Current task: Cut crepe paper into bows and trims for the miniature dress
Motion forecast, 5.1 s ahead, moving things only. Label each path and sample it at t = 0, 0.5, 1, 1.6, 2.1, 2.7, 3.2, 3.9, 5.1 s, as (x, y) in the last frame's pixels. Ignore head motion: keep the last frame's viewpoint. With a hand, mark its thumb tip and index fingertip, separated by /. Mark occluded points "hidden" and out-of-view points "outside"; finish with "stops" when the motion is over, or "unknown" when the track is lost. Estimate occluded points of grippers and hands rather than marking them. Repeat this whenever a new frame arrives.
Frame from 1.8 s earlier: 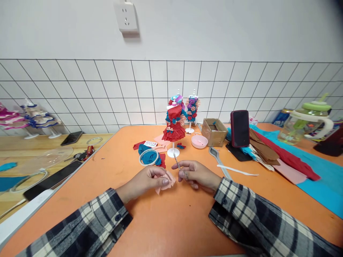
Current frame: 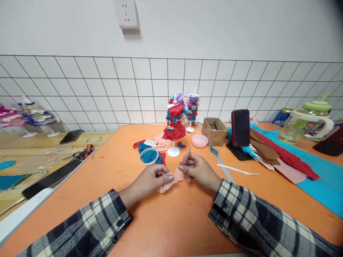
small metal scissors: (188, 161) (189, 162) (188, 164) (183, 181) (181, 186) (178, 190) (177, 191) (180, 187) (178, 195)
larger pink crepe paper piece: (170, 181) (171, 175) (162, 168) (160, 167) (164, 176) (161, 182) (160, 185) (163, 180) (163, 195)
left hand: (174, 177)/(169, 179) (176, 178)/(172, 178) (165, 165)/(163, 157) (162, 162)/(159, 154) (169, 172)/(169, 157) (170, 180)/(166, 183) (170, 183)/(169, 185) (169, 178)/(172, 174) (174, 194)/(174, 194)
right hand: (178, 168)/(185, 164) (179, 169)/(186, 164) (180, 164)/(177, 169) (180, 185)/(172, 195) (177, 194)/(171, 202) (181, 204)/(168, 211) (180, 207)/(167, 211) (179, 197)/(173, 204) (180, 211)/(172, 215)

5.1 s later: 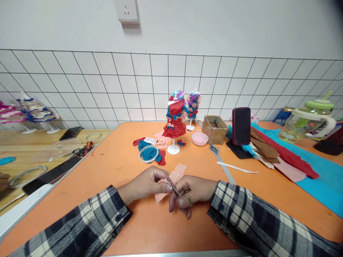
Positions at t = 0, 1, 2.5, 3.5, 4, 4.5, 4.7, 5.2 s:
small metal scissors: (177, 192) (176, 192) (183, 175) (183, 168) (185, 159) (186, 159) (186, 158) (183, 161)
larger pink crepe paper piece: (162, 192) (162, 192) (163, 179) (165, 183) (165, 184) (164, 184) (164, 185) hidden
left hand: (174, 191)/(174, 191) (173, 193)/(175, 191) (172, 178)/(171, 178) (173, 184)/(177, 178) (172, 185)/(173, 183) (170, 184)/(170, 186) (170, 185)/(169, 187) (172, 187)/(179, 179)
right hand: (179, 208)/(171, 212) (176, 210)/(169, 212) (185, 182)/(178, 193) (174, 171)/(172, 162) (180, 168)/(178, 158) (181, 168)/(178, 158) (183, 167)/(179, 157) (182, 170)/(179, 160)

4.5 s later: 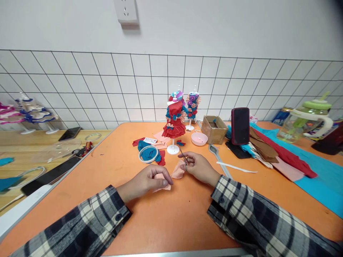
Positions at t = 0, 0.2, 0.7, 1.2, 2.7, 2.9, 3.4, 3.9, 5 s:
small metal scissors: (185, 159) (186, 158) (182, 161) (184, 161) (181, 176) (180, 175) (178, 170) (181, 172) (184, 166)
larger pink crepe paper piece: (163, 184) (163, 185) hidden hidden hidden (169, 175) stops
small pink crepe paper piece: (178, 170) (179, 170) (178, 172) (178, 172) (178, 168) (178, 168) (170, 164) (175, 162) hidden
left hand: (170, 184)/(170, 186) (170, 185)/(169, 186) (171, 187)/(179, 179) (172, 187)/(180, 181) (169, 182)/(177, 173) (169, 174)/(173, 165) (168, 169)/(170, 159) (172, 168)/(173, 169) (146, 157)/(147, 159)
right hand: (180, 168)/(178, 158) (182, 166)/(179, 157) (182, 170)/(179, 160) (181, 167)/(177, 164) (186, 181)/(185, 178) (185, 175)/(185, 175) (184, 169)/(181, 166) (191, 171)/(186, 169) (160, 167)/(160, 164)

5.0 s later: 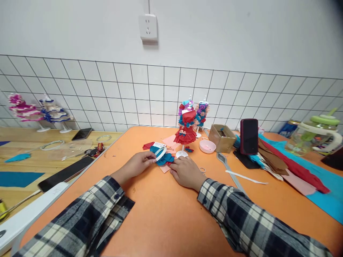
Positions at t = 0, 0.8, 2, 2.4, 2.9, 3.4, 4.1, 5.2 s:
teal crepe paper strip: (163, 156) (164, 158) (183, 160) (197, 160) (205, 174) (188, 183) (178, 200) (172, 198)
thin white tape roll: (160, 153) (162, 160) (162, 154) (171, 159) (175, 154) stops
left hand: (157, 160)/(157, 162) (159, 168)/(159, 169) (160, 159)/(159, 160) (171, 168)/(174, 167) (183, 189)/(185, 160) (179, 174)/(179, 183) (177, 179)/(181, 166) (179, 192)/(183, 189)
right hand: (170, 171)/(170, 169) (177, 161)/(176, 161) (197, 157)/(198, 158) (213, 157)/(212, 158) (213, 171)/(209, 171) (204, 153)/(200, 158) (192, 161)/(187, 159) (206, 173)/(201, 172)

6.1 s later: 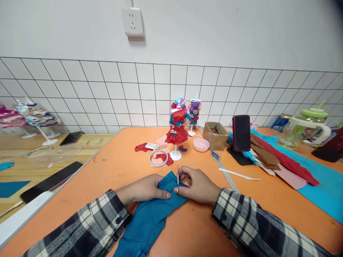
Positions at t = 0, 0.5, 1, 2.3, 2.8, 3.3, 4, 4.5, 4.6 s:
small metal scissors: (178, 178) (198, 155) (200, 158) (180, 176) (184, 171) (189, 162) (176, 191) (178, 188) (178, 188)
teal crepe paper strip: (155, 211) (156, 165) (175, 156) (153, 157) (165, 171) (167, 168) (164, 161) (166, 163) (166, 163)
left hand: (173, 198)/(175, 196) (127, 161)/(138, 167) (135, 148)/(135, 170) (167, 172)/(163, 162) (176, 181)/(167, 188) (170, 174)/(175, 167) (168, 171)/(171, 159) (171, 176)/(172, 161) (171, 176)/(173, 163)
right hand: (177, 188)/(180, 180) (190, 162)/(192, 159) (191, 159)/(193, 160) (175, 178)/(176, 180) (175, 180)/(181, 173) (181, 169)/(185, 167) (172, 201)/(168, 198) (173, 197)/(168, 194) (173, 198)/(167, 195)

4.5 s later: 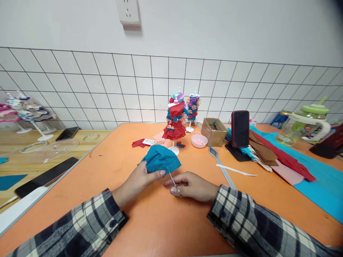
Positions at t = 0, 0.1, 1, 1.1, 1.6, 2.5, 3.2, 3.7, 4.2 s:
left hand: (167, 172)/(169, 157) (167, 172)/(169, 159) (168, 174)/(169, 162) (167, 173)/(169, 160) (170, 177)/(171, 163) (167, 172)/(164, 159) (168, 174)/(164, 159) (169, 175)/(165, 164) (170, 177)/(167, 163)
right hand: (168, 193)/(164, 189) (168, 194)/(163, 191) (167, 195)/(165, 196) (167, 195)/(166, 197) (167, 196)/(167, 196) (167, 198)/(167, 198) (169, 196)/(169, 195) (168, 199)/(172, 198) (167, 197)/(173, 198)

